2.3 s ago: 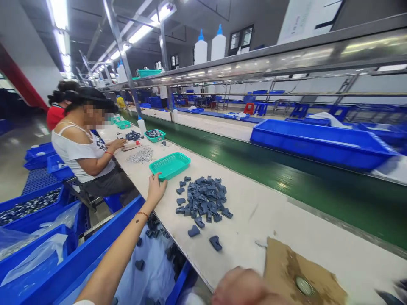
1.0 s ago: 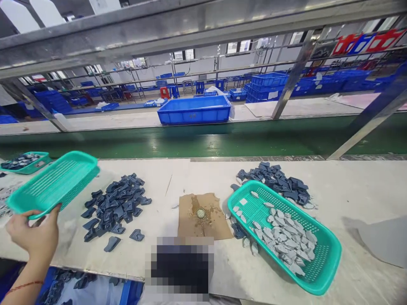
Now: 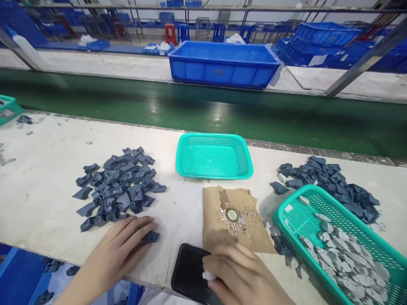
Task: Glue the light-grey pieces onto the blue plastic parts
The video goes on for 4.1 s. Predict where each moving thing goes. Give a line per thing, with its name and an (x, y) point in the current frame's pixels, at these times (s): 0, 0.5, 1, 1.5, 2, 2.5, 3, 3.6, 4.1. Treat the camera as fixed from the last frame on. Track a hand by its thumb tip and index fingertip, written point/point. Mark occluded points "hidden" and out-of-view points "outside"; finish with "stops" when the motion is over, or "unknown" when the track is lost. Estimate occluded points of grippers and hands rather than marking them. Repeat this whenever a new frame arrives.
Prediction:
black smartphone: (198, 274) (198, 274) (209, 276) (209, 280) (207, 277) stops
blue plastic part: (150, 236) (169, 221) (165, 261) (177, 246) (189, 231) (200, 218) (206, 220) (206, 227) (204, 229)
light-grey plastic piece: (209, 274) (228, 244) (258, 240) (258, 229) (247, 219) (234, 216) (222, 218) (219, 230) (215, 230)
left hand: (148, 243)/(159, 226) (168, 226)/(172, 216) (181, 256)/(172, 265) (195, 304)/(202, 264) (185, 278)/(190, 265) (210, 224)/(209, 216) (212, 218)/(216, 224) (213, 227)/(222, 230) (212, 229)/(216, 234)
right hand: (212, 268)/(203, 264) (232, 247)/(224, 244) (256, 243)/(253, 236) (255, 233)/(254, 224) (249, 222)/(242, 213) (233, 215)/(231, 208) (224, 215)/(222, 211) (225, 225)/(216, 227) (218, 228)/(214, 233)

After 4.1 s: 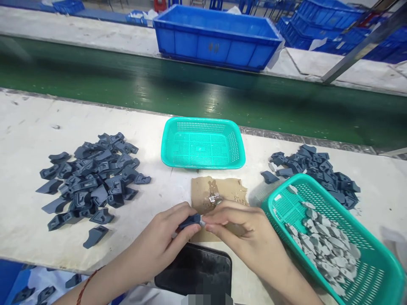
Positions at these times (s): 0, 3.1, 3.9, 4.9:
blue plastic part: (190, 222) (177, 147) stops
light-grey plastic piece: (203, 221) (185, 142) stops
blue plastic part: hidden hidden (123, 148) (168, 187)
light-grey plastic piece: hidden hidden (269, 205) (256, 202)
right hand: (204, 222)/(200, 229) (312, 173)/(291, 175) (273, 208)/(273, 211) (262, 196)/(254, 200)

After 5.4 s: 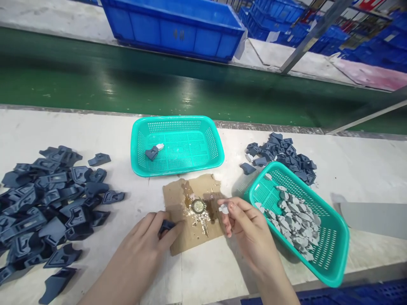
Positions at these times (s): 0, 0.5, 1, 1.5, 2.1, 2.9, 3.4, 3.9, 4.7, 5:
blue plastic part: (167, 226) (174, 228) (180, 231) (183, 230) (190, 236) (196, 246) (187, 251) (184, 251) (191, 261) (193, 249)
light-grey plastic piece: (224, 208) (206, 206) (200, 211) (205, 210) (227, 218) (219, 231) (204, 243) (196, 246) (206, 257) (209, 244)
left hand: (153, 239)/(184, 227) (177, 228)/(174, 219) (182, 233)/(180, 224) (182, 231)/(187, 221) (196, 240)/(201, 233) (202, 250)/(205, 241) (189, 252)/(191, 270) (192, 251)/(197, 266) (198, 266)/(210, 270) (201, 251)/(209, 244)
right hand: (228, 202)/(221, 206) (208, 206)/(209, 215) (201, 211)/(200, 220) (205, 206)/(206, 215) (227, 207)/(221, 213) (221, 220)/(214, 226) (205, 238)/(204, 248) (197, 244)/(197, 258) (207, 256)/(206, 271) (220, 240)/(219, 261)

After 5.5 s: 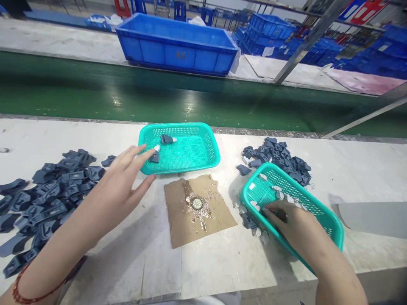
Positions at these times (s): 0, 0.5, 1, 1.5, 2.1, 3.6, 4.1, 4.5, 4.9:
blue plastic part: hidden hidden hidden (81, 196) (108, 207) (176, 232) (176, 236) (177, 240) (180, 248)
light-grey plastic piece: hidden (239, 202) (208, 200) (194, 204) (195, 205) (190, 219) (183, 227) (186, 234) (188, 240)
left hand: (151, 173)/(151, 149) (112, 186)/(111, 174) (105, 188)/(103, 185) (95, 186)/(96, 186) (116, 208)/(116, 193) (177, 234)/(184, 232) (177, 238)/(185, 234) (175, 244)/(188, 233) (185, 251)/(189, 255)
right hand: (264, 209)/(265, 212) (239, 201)/(237, 197) (211, 200)/(209, 199) (198, 207)/(192, 206) (201, 208)/(195, 208) (194, 216)/(193, 214) (187, 226)/(186, 229) (188, 230)/(188, 235) (189, 239)/(190, 248)

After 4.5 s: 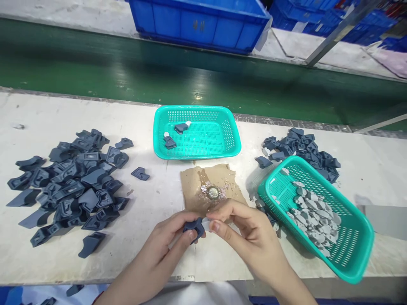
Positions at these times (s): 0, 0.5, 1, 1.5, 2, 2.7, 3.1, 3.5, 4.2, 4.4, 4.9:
blue plastic part: (194, 228) (196, 235) (199, 232) (179, 143) (171, 136) stops
light-grey plastic piece: (207, 224) (206, 229) (208, 228) (192, 138) (180, 141) stops
blue plastic part: (141, 174) (141, 174) (141, 174) hidden hidden (139, 180) (168, 209) (182, 213) (195, 219) stops
light-grey plastic piece: hidden hidden hidden hidden (283, 187) (224, 193) (218, 194) (212, 198) (221, 207) (214, 212) (211, 214)
left hand: (193, 232)/(205, 222) (203, 240)/(204, 242) (208, 236)/(211, 244) (187, 149)/(189, 123) (168, 171)/(178, 164) (144, 186)/(141, 176) (172, 213)/(177, 203) (189, 220)/(192, 209) (201, 223)/(206, 220) (202, 227)/(207, 219) (201, 226)/(208, 217)
right hand: (208, 220)/(208, 225) (208, 229)/(209, 237) (209, 227)/(211, 236) (277, 197)/(267, 193) (286, 190)/(281, 190) (227, 193)/(223, 192) (222, 196)/(217, 195) (217, 201)/(208, 198) (223, 207)/(220, 202) (217, 214)/(213, 209) (214, 216)/(209, 212)

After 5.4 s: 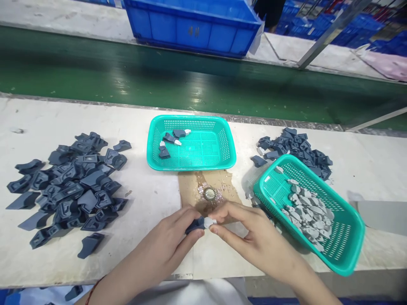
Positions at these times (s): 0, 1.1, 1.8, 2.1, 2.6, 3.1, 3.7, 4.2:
blue plastic part: (195, 225) (180, 179) (169, 161) stops
light-grey plastic piece: (209, 222) (194, 178) (179, 162) stops
blue plastic part: hidden hidden hidden (115, 161) (138, 186) (175, 204) (186, 210) (191, 215)
light-grey plastic piece: hidden hidden (274, 192) (234, 190) (215, 191) (201, 192) (220, 192) (219, 193)
left hand: (201, 230)/(209, 224) (188, 185)/(198, 172) (126, 170)/(127, 157) (122, 161)/(120, 162) (146, 188)/(143, 176) (182, 207)/(180, 198) (191, 215)/(180, 205) (196, 218)/(191, 215)
right hand: (211, 225)/(209, 226) (274, 200)/(267, 199) (276, 192)/(264, 186) (235, 189)/(225, 184) (215, 188)/(222, 201) (204, 192)/(206, 201) (219, 185)/(222, 198) (218, 187)/(224, 200)

